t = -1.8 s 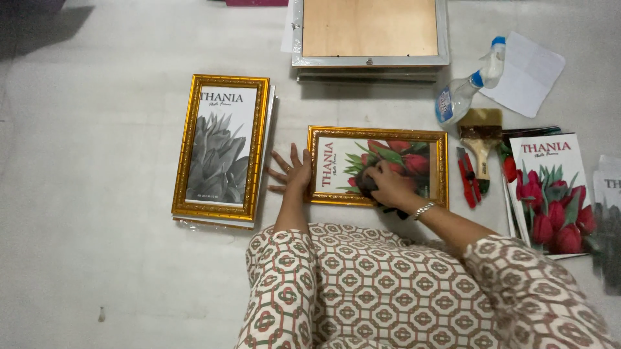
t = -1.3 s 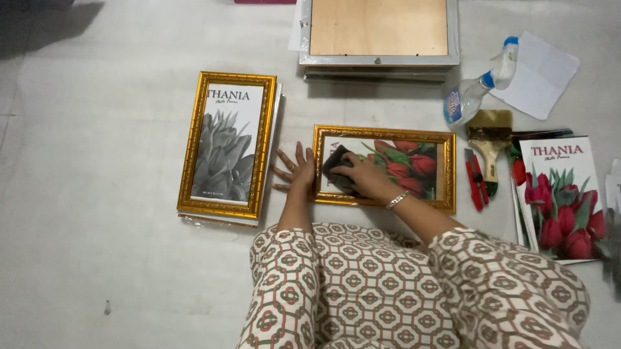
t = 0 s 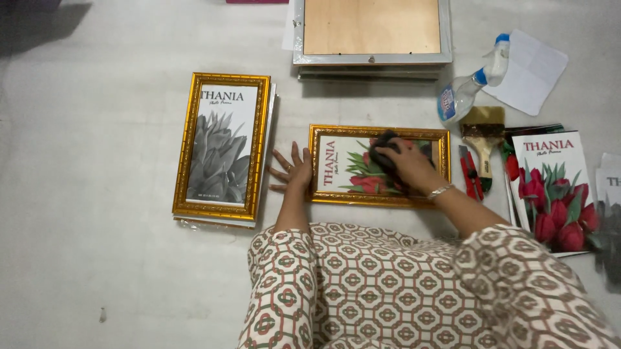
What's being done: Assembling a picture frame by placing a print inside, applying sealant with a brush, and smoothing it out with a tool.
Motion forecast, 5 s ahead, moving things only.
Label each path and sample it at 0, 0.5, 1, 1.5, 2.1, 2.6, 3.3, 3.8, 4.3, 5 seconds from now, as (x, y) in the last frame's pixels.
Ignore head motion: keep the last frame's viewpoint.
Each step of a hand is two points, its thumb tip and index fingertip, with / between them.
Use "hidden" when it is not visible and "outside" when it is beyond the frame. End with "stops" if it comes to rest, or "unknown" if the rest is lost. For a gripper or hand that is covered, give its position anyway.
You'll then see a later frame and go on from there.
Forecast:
dark wiping cloth: (385, 153) (399, 152) (327, 138) (439, 145) (321, 156) (418, 165) (379, 172) (362, 175) (365, 185) (358, 186)
right hand: (399, 168)/(377, 150) (389, 163)/(393, 145) (336, 159)/(317, 137) (434, 161)/(437, 134) (330, 176)/(310, 152) (427, 176)/(422, 152) (396, 186)/(378, 172) (366, 195)/(357, 172) (382, 201)/(365, 188) (362, 204)/(353, 185)

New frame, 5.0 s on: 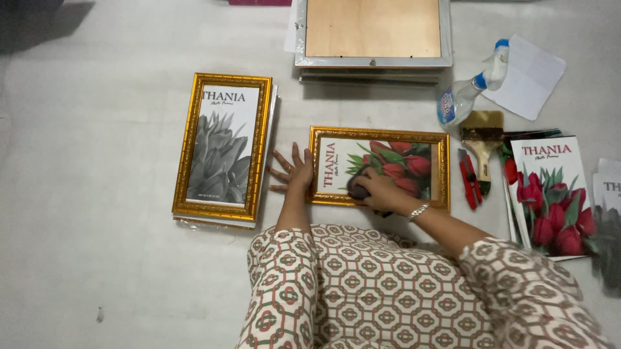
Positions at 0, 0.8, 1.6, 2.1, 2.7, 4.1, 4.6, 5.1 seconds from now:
dark wiping cloth: (360, 185) (434, 187) (323, 180) (433, 179) (327, 172) (346, 163) (414, 164) (323, 146)
right hand: (364, 203)/(355, 183) (451, 204)/(434, 191) (327, 198)/(314, 179) (451, 191)/(432, 179) (326, 189)/(319, 169) (355, 177)/(343, 156) (408, 172)/(410, 154) (326, 169)/(313, 143)

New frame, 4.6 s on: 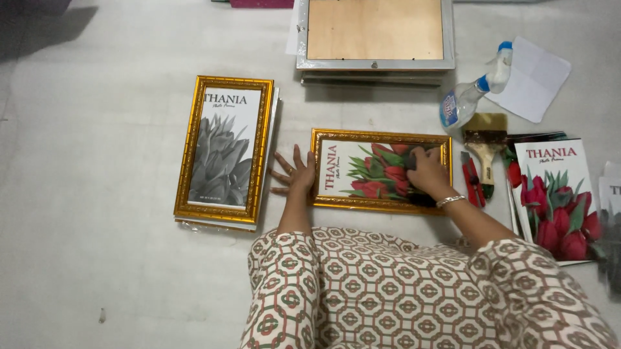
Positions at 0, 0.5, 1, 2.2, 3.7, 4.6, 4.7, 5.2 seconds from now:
dark wiping cloth: (417, 165) (326, 147) (430, 156) (432, 172) (352, 186) (421, 198) (403, 198) (323, 184)
right hand: (412, 173)/(413, 154) (329, 169)/(316, 144) (440, 170)/(428, 150) (439, 188)/(431, 168) (354, 200)/(345, 182) (427, 210)/(413, 194) (406, 211)/(396, 192) (326, 202)/(316, 185)

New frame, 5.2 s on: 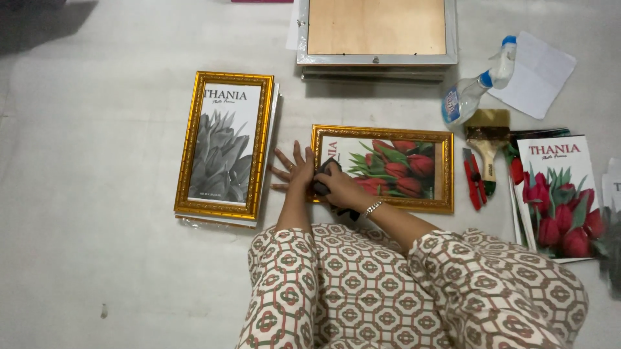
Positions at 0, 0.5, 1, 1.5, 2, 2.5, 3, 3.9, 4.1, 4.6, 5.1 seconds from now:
dark wiping cloth: (325, 179) (438, 185) (342, 169) (390, 169) (386, 163) (344, 159) (425, 150) (372, 144) (426, 150) (380, 154) (349, 162)
right hand: (327, 197)/(317, 180) (457, 200)/(439, 186) (343, 185)/(335, 167) (404, 183)/(387, 165) (387, 175)/(382, 157) (354, 173)/(338, 156) (419, 163)/(422, 146) (375, 156)/(363, 141) (429, 165)/(418, 142) (368, 168)/(378, 140) (360, 180)/(343, 157)

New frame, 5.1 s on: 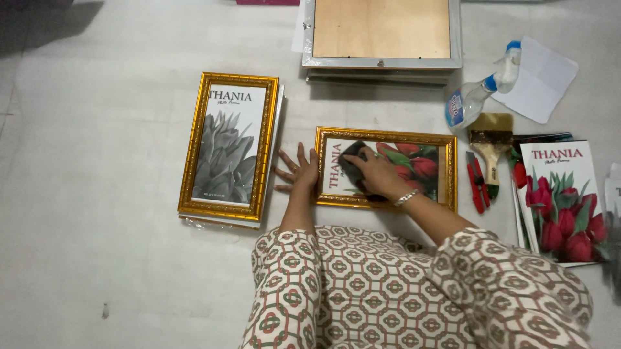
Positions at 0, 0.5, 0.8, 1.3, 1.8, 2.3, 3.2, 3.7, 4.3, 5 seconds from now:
dark wiping cloth: (353, 162) (426, 167) (347, 165) (393, 183) (391, 185) (334, 160) (352, 164) (363, 187) (389, 160) (408, 151)
right hand: (364, 179)/(347, 157) (424, 185)/(429, 162) (342, 183)/(340, 162) (409, 199)/(391, 180) (398, 204)/(386, 184) (344, 173)/(331, 156) (363, 169)/(343, 166) (382, 205)/(355, 190) (401, 178)/(381, 155) (417, 172)/(400, 144)

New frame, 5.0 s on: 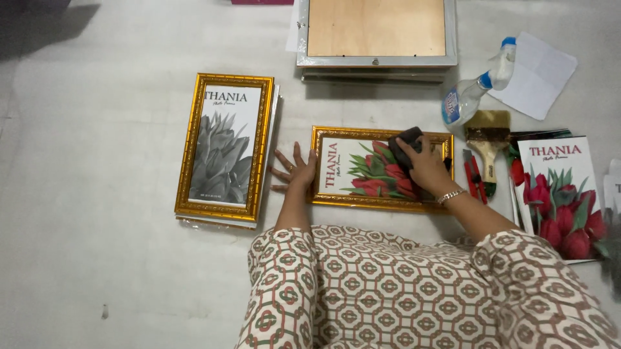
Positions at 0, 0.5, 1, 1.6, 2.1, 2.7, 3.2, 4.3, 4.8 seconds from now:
dark wiping cloth: (406, 147) (418, 170) (422, 192) (426, 142) (398, 171) (356, 196) (360, 151) (333, 191) (326, 160)
right hand: (414, 169)/(398, 140) (436, 181)/(418, 167) (434, 209)/(422, 184) (426, 160)/(427, 136) (415, 187)/(401, 166) (377, 213)/(353, 201) (366, 170)/(354, 147) (355, 204)/(331, 200) (336, 179)/(318, 161)

